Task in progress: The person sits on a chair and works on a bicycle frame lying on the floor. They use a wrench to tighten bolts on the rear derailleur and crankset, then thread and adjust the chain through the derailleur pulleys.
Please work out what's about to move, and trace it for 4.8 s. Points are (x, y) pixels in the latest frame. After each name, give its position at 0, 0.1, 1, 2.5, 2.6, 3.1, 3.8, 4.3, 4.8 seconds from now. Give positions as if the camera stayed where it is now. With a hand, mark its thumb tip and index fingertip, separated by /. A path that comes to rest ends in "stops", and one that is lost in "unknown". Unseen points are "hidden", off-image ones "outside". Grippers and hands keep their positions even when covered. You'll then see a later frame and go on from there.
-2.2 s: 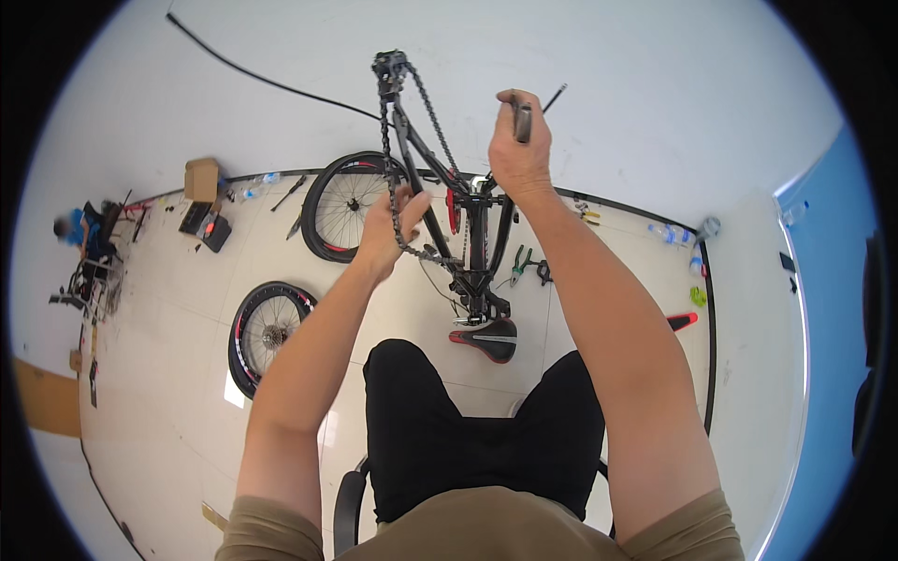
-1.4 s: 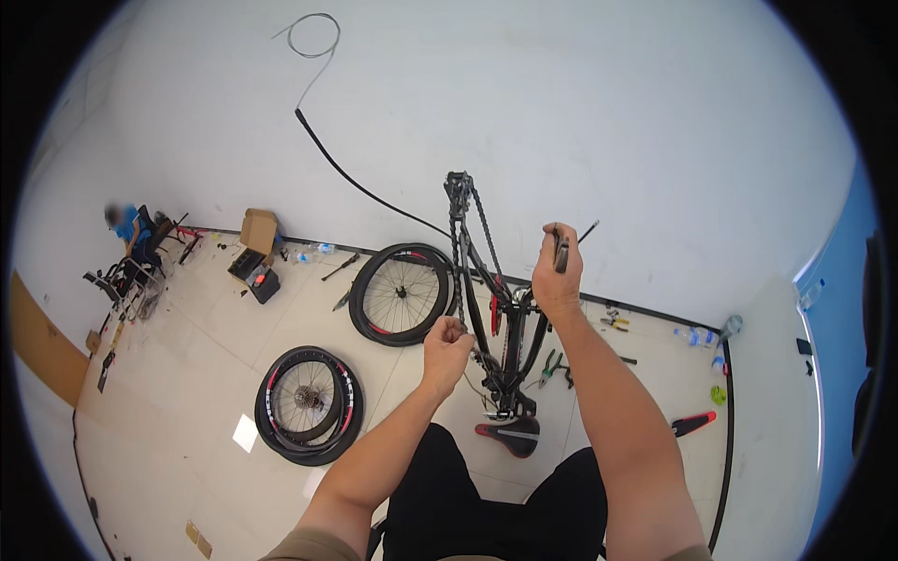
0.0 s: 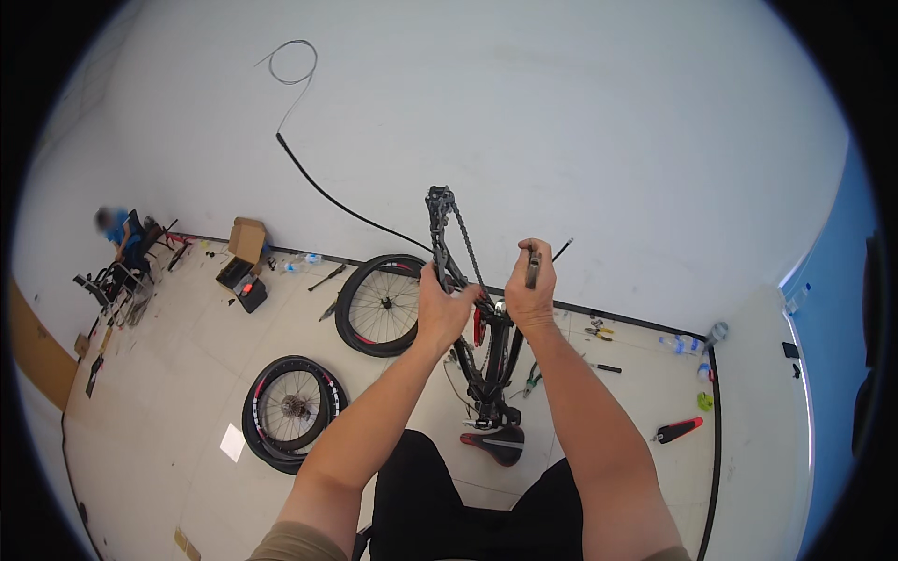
black bicycle frame: (487, 344) (487, 346) (515, 345) (526, 350) stops
bicycle chain: (466, 245) (469, 244) (521, 244) (519, 201) (523, 192) (556, 208) (556, 226) (559, 229) (563, 233)
adjustable wrench: (533, 268) (532, 264) (563, 262) (532, 312) (534, 311) (525, 312) stops
left hand: (469, 285)/(444, 264) (455, 277)/(445, 261) (495, 266)/(490, 246) (503, 206)/(502, 209) (506, 194)/(507, 196) (552, 177)/(547, 176) (544, 194)/(541, 194) (546, 195)/(545, 193) (546, 193)/(534, 185)
right hand: (523, 252)/(524, 243) (526, 249)/(524, 241) (548, 262)/(566, 243) (543, 297)/(581, 273) (542, 298)/(581, 273) (533, 297)/(576, 273) stops

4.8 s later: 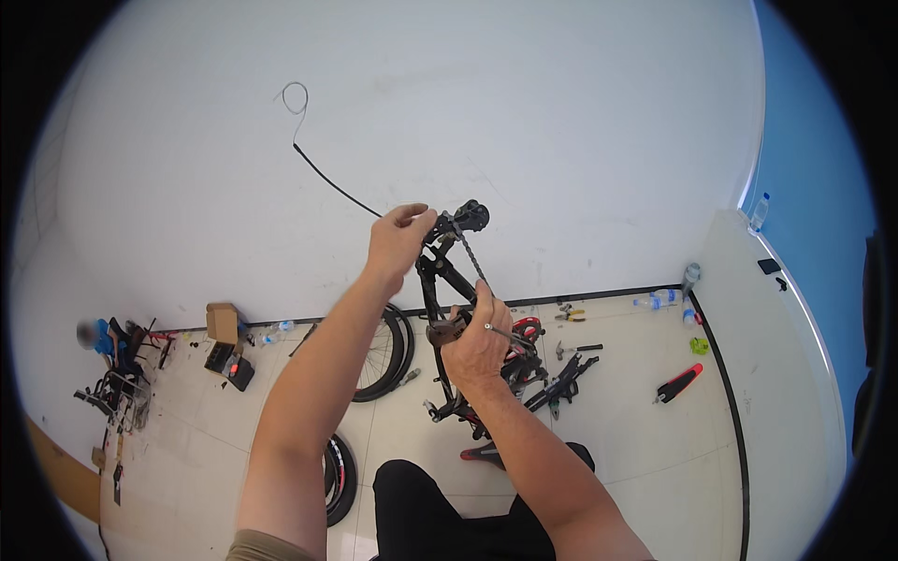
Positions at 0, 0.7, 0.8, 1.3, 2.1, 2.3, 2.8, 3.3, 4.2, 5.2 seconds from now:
black bicycle frame: (463, 367) (469, 362) (468, 361) (477, 352) (484, 347) (481, 348) (482, 348) (483, 346) (490, 350) (494, 358)
bicycle chain: (466, 245) (473, 256) (475, 256) (477, 263) (525, 253) (513, 256) (521, 269) (524, 268) (510, 275) (521, 273)
adjustable wrench: (443, 331) (478, 336) (478, 338) (546, 231) (534, 197) (526, 196) (536, 221) (541, 228) (529, 232) (538, 226)
left hand: (435, 215)/(427, 210) (452, 224)/(448, 225) (451, 226)/(446, 226) (454, 227)/(448, 224) (458, 228)/(452, 227) stops
right hand: (449, 314)/(484, 280) (459, 320)/(499, 278) (461, 321)/(495, 278) (497, 241)/(494, 239) (506, 204)/(509, 205) (500, 202)/(503, 202) (509, 228)/(512, 229) (516, 236)/(518, 237) (508, 228)/(506, 230) (512, 226)/(513, 229)

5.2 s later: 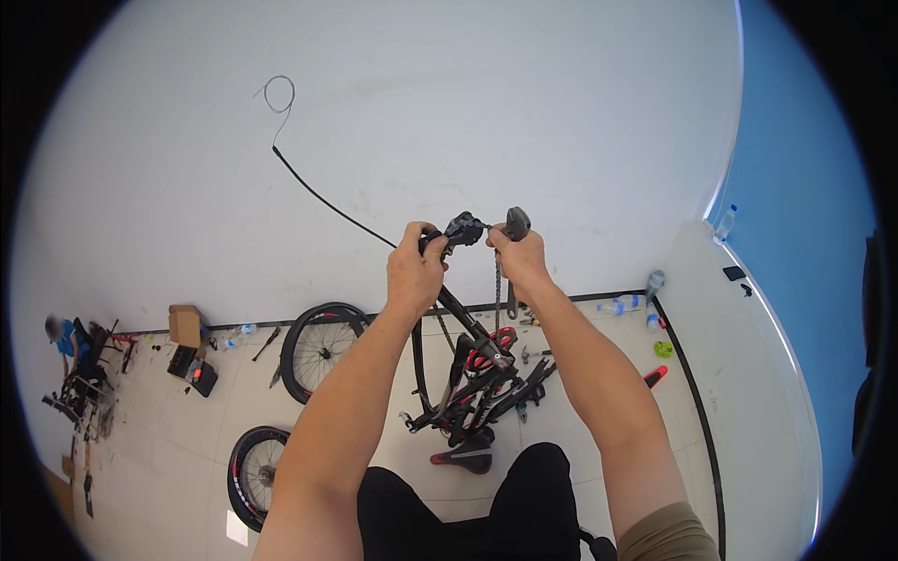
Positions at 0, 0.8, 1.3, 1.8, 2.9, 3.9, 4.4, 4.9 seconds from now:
bicycle chain: (498, 280) (493, 281) (482, 280) (487, 258) (486, 251) (488, 249) (488, 251) (489, 297)
adjustable wrench: (516, 234) (515, 241) (505, 250) (510, 273) (503, 257) (500, 260) (500, 267) (501, 255)
right hand: (491, 234)/(491, 236) (485, 239)/(486, 243) (479, 246)/(477, 252) (490, 275)/(489, 280) (485, 262)/(490, 264) (487, 262)/(495, 264) (490, 268)/(498, 271) (482, 255)/(490, 253)

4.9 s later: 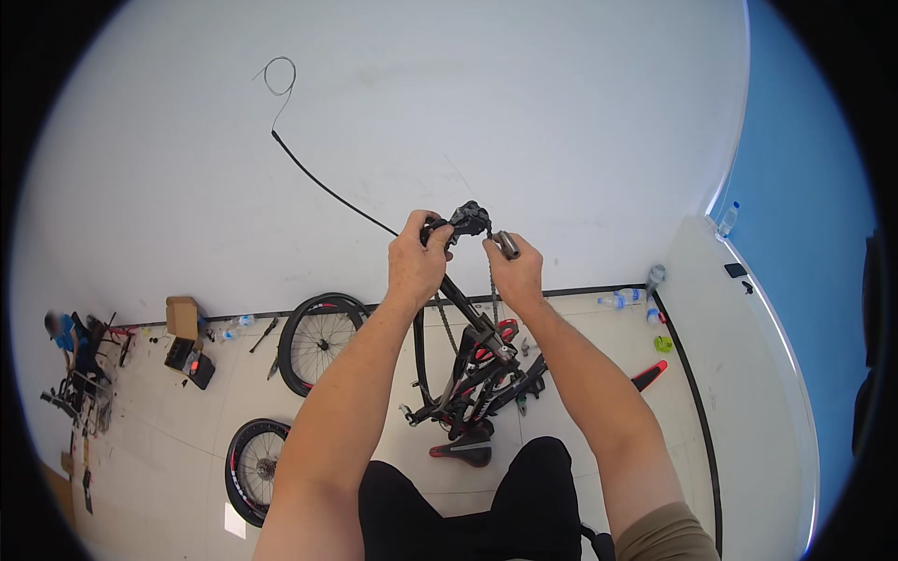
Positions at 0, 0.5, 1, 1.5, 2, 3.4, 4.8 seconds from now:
black bicycle frame: (473, 358) (474, 356) (473, 357) (470, 356) (469, 358) (459, 364) (456, 368)
bicycle chain: (494, 288) (498, 296) (495, 295) (493, 291) (489, 260) (492, 247) (426, 298)
adjustable wrench: (507, 245) (506, 250) (505, 244) (499, 239) (531, 278) (498, 294) (513, 278)
left hand: (446, 228)/(440, 225) (449, 228)/(441, 223) (449, 229)/(439, 225) (443, 249)/(438, 239) (446, 256)/(434, 239) (415, 279)/(414, 261) (421, 359)/(421, 341)
right hand: (487, 245)/(496, 243) (493, 251)/(500, 253) (489, 242)/(496, 244) (488, 241)/(497, 247) (491, 271)/(492, 282) (475, 300)/(466, 305) (486, 290)/(476, 295)

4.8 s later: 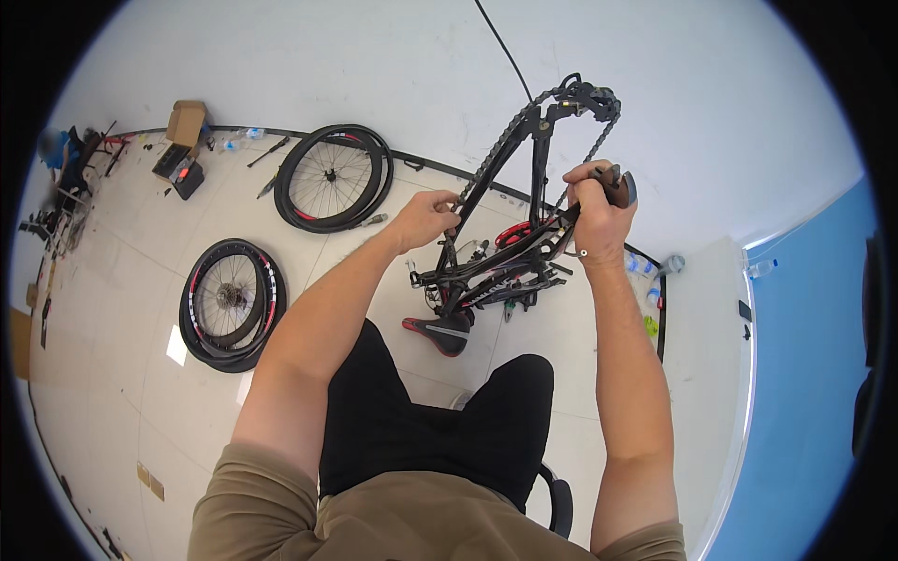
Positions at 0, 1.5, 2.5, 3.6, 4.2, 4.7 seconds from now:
black bicycle frame: (512, 245) (530, 240) (524, 244) (517, 240) (524, 239) (515, 244)
bicycle chain: (488, 161) (469, 166) (599, 146) (504, 120) (601, 145) (590, 170)
adjustable wrench: (617, 187) (593, 187) (593, 193) (600, 191) (593, 196) (525, 180)
left hand: (455, 221)/(461, 203) (438, 225)/(434, 208) (516, 124)/(510, 99) (479, 142)/(470, 114) (569, 134)/(526, 90) (544, 109)/(529, 115)
right hand: (584, 182)/(571, 181) (568, 182)/(563, 188) (567, 186)/(558, 188) (572, 186)/(561, 187) (568, 190)/(558, 192) (506, 168)/(502, 172)

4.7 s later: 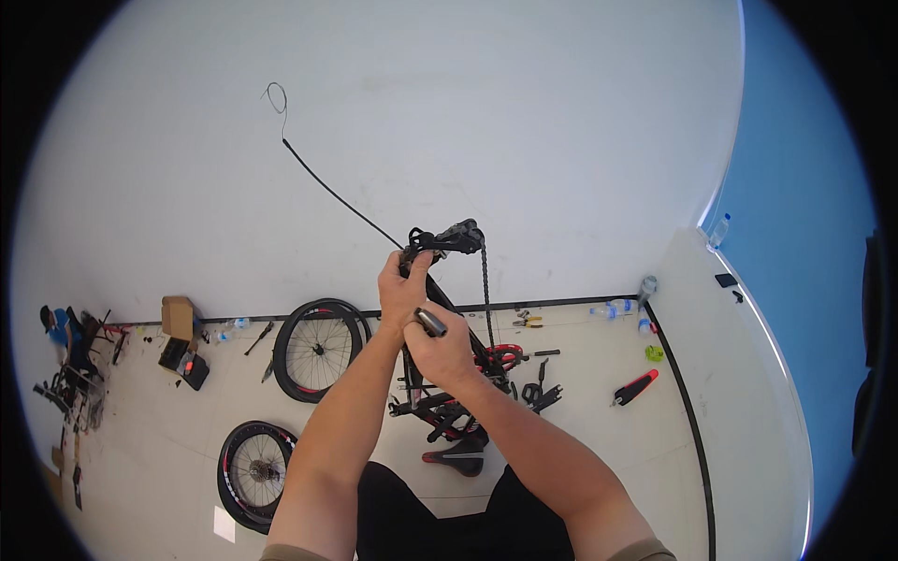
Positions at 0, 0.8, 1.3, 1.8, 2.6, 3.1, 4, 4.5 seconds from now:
black bicycle frame: (449, 372) (464, 374) (467, 374) (467, 374) (462, 376) (452, 377) (460, 381) (460, 376)
bicycle chain: (485, 280) (501, 270) (498, 300) (499, 304) (501, 279) (495, 289) (500, 299) (502, 302)
adjustable wrench: (429, 323) (518, 286) (516, 261) (514, 260) (510, 325) (479, 366) (523, 268) (513, 269)
left hand: (428, 252)/(423, 260) (439, 255)/(419, 250) (438, 254)/(417, 251) (441, 256)/(417, 252) (444, 257)/(419, 253) (431, 264)/(402, 247) (456, 311)/(457, 305) (459, 312)/(459, 306)
right hand: (410, 322)/(411, 324) (493, 273)/(491, 284) (493, 258)/(492, 258) (493, 259)/(492, 263) (492, 310)/(492, 302) (453, 354)/(462, 357) (502, 264)/(508, 265) (503, 267)/(511, 266)

